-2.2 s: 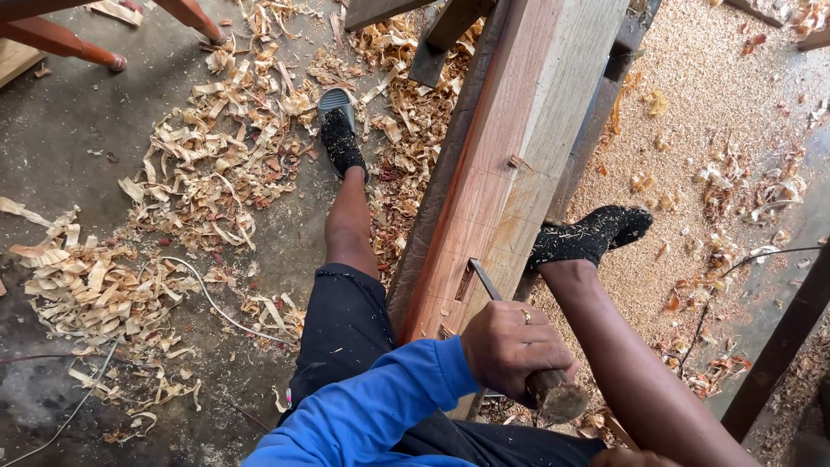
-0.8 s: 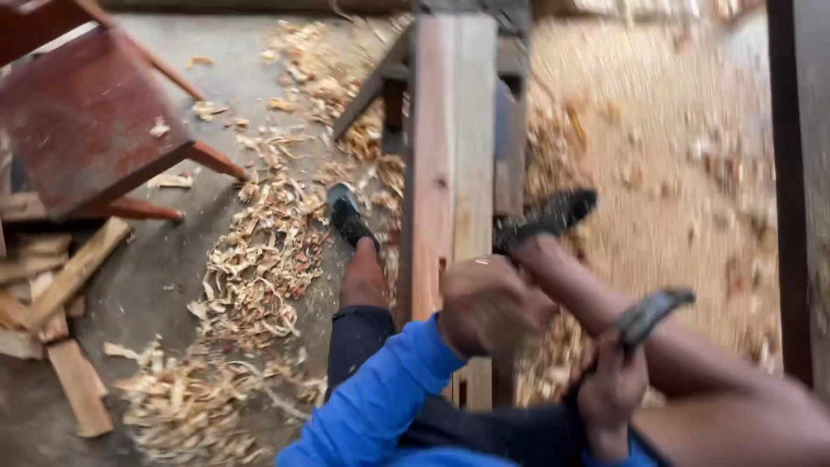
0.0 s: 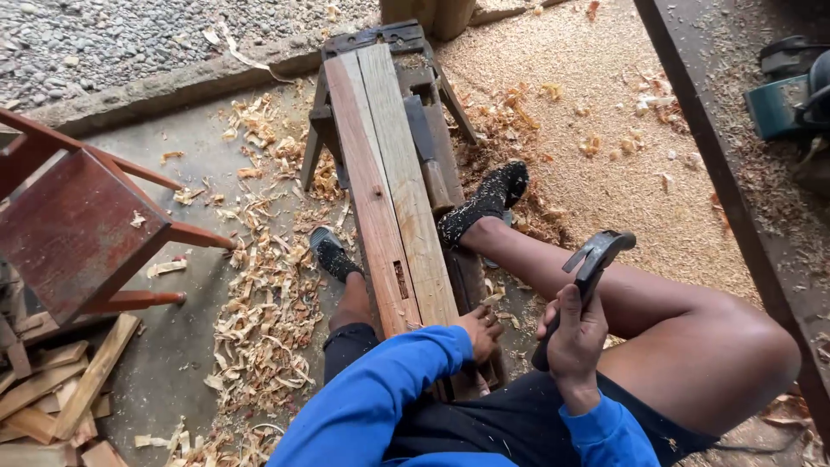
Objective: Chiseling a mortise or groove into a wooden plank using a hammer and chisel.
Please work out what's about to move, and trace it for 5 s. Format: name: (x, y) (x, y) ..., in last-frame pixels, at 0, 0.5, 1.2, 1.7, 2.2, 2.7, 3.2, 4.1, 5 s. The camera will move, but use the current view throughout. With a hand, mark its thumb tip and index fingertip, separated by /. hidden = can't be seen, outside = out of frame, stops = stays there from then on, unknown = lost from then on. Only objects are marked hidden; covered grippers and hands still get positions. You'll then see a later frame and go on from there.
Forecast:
claw hammer: (580, 292) (578, 291) (584, 288) (565, 293) (549, 304) (546, 300) (538, 294) (494, 241) (496, 329)
wide chisel with thick wooden handle: (428, 156) (428, 156) (434, 146) (353, 224) (366, 241) (383, 233) (404, 234) (403, 238) (374, 242)
left hand: (488, 349)/(487, 343) (482, 317)/(478, 305) (458, 176)/(470, 165) (386, 211)/(373, 204) (404, 222)/(391, 216) (423, 225)/(408, 197) (440, 233)/(419, 192) (434, 235)/(417, 205) (407, 229)/(394, 220)
right hand: (572, 289)/(560, 297) (571, 293)/(556, 298) (574, 285)/(562, 294) (558, 296)/(541, 304) (543, 305)/(530, 312) (542, 302)/(529, 307) (532, 296)/(521, 301) (458, 282)/(475, 252) (489, 337)/(484, 350)

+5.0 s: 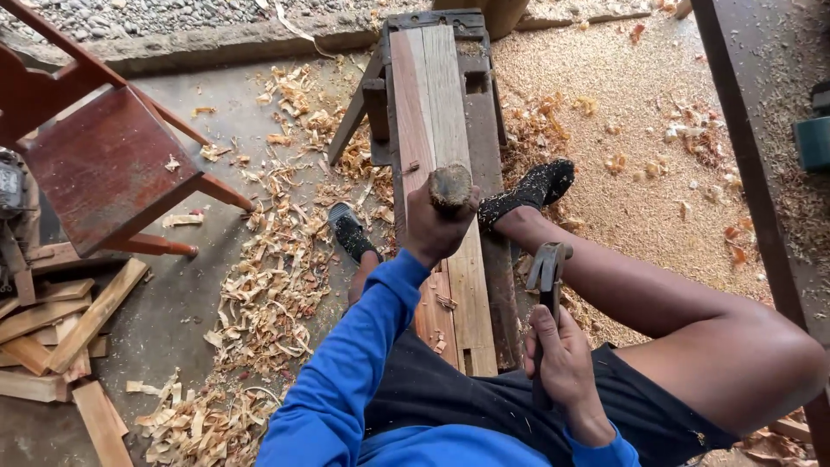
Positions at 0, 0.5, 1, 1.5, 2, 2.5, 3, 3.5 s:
claw hammer: (547, 305) (555, 273) (656, 224) (702, 187) (668, 176) (606, 191) (522, 265) (553, 300)
wide chisel with thick wooden handle: (447, 201) (469, 221) (478, 215) (459, 217) (452, 234) (453, 240) (457, 192) (451, 189)
left hand: (478, 194)/(466, 185) (491, 221)/(485, 200) (501, 215)/(494, 190) (485, 217)/(474, 198) (473, 234)/(464, 211) (476, 241)/(463, 218) (473, 188)/(463, 178) (478, 189)/(467, 168)
right hand: (542, 310)/(531, 326) (551, 285)/(537, 297) (616, 258)/(587, 246) (667, 239)/(637, 213) (660, 234)/(635, 225) (495, 283)/(515, 270) (503, 299)/(506, 294) (542, 307)/(531, 322)

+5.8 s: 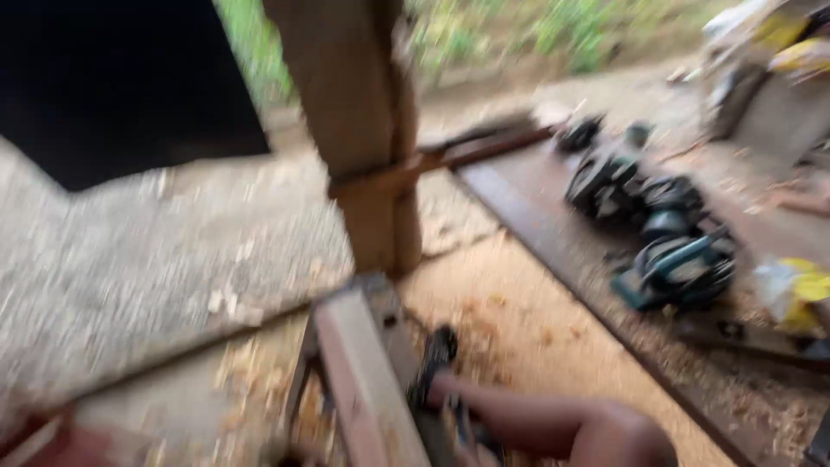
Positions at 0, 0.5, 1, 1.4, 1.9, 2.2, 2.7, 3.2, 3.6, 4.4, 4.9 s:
claw hammer: hidden (455, 465) (446, 464) (440, 462) (427, 461) (434, 410) (428, 457) outside outside outside outside
wide chisel with thick wooden handle: hidden (326, 456) outside outside outside outside outside outside outside outside outside

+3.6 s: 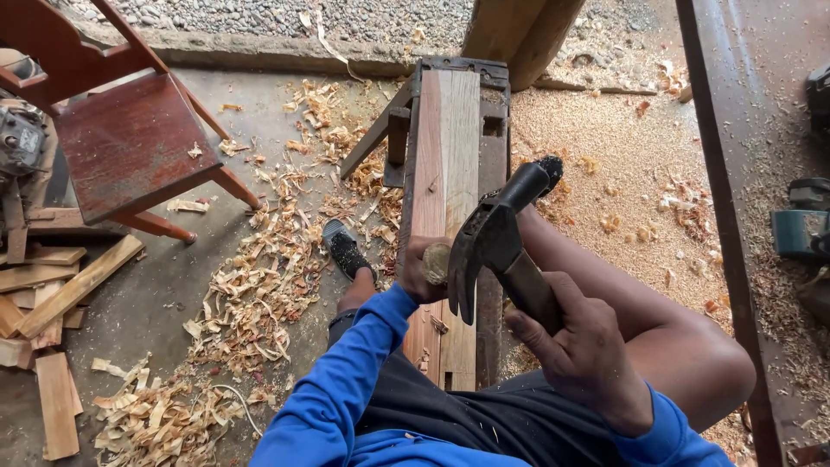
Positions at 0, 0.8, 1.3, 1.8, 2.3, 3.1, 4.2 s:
claw hammer: (516, 266) (518, 273) (513, 264) (502, 218) (620, 189) (527, 309) (589, 234)
wide chisel with thick wooden handle: (436, 263) (430, 254) (431, 253) (439, 233) (452, 232) (381, 255) (415, 242)
left hand: (466, 278)/(461, 262) (455, 262)/(448, 255) (450, 263)/(446, 253) (468, 245)/(462, 232) (475, 242)/(472, 229) (393, 248)/(390, 246) (446, 245)/(433, 238)
right hand: (513, 317)/(528, 290) (513, 324)/(532, 306) (504, 323)/(523, 288) (514, 275)/(527, 242) (570, 267)/(578, 252) (521, 329)/(514, 341) (569, 295)/(555, 275)

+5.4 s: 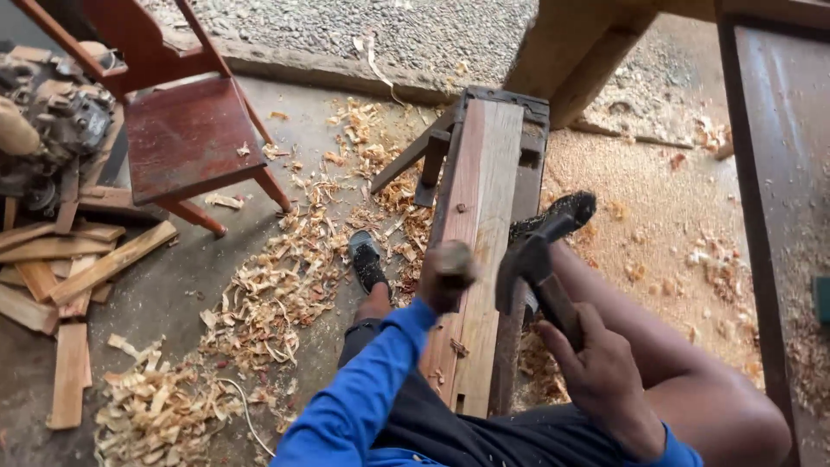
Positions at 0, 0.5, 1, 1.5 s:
claw hammer: (547, 288) (595, 310) (682, 352) (633, 326)
wide chisel with thick wooden handle: (451, 270) (518, 290) (461, 258) (467, 261)
left hand: (474, 268)/(472, 251) (550, 305)/(540, 289) (497, 269)/(493, 251) (500, 259)/(486, 260)
right hand: (543, 328)/(562, 322) (588, 321)/(574, 334) (686, 352)/(653, 356) (624, 335)/(604, 342)

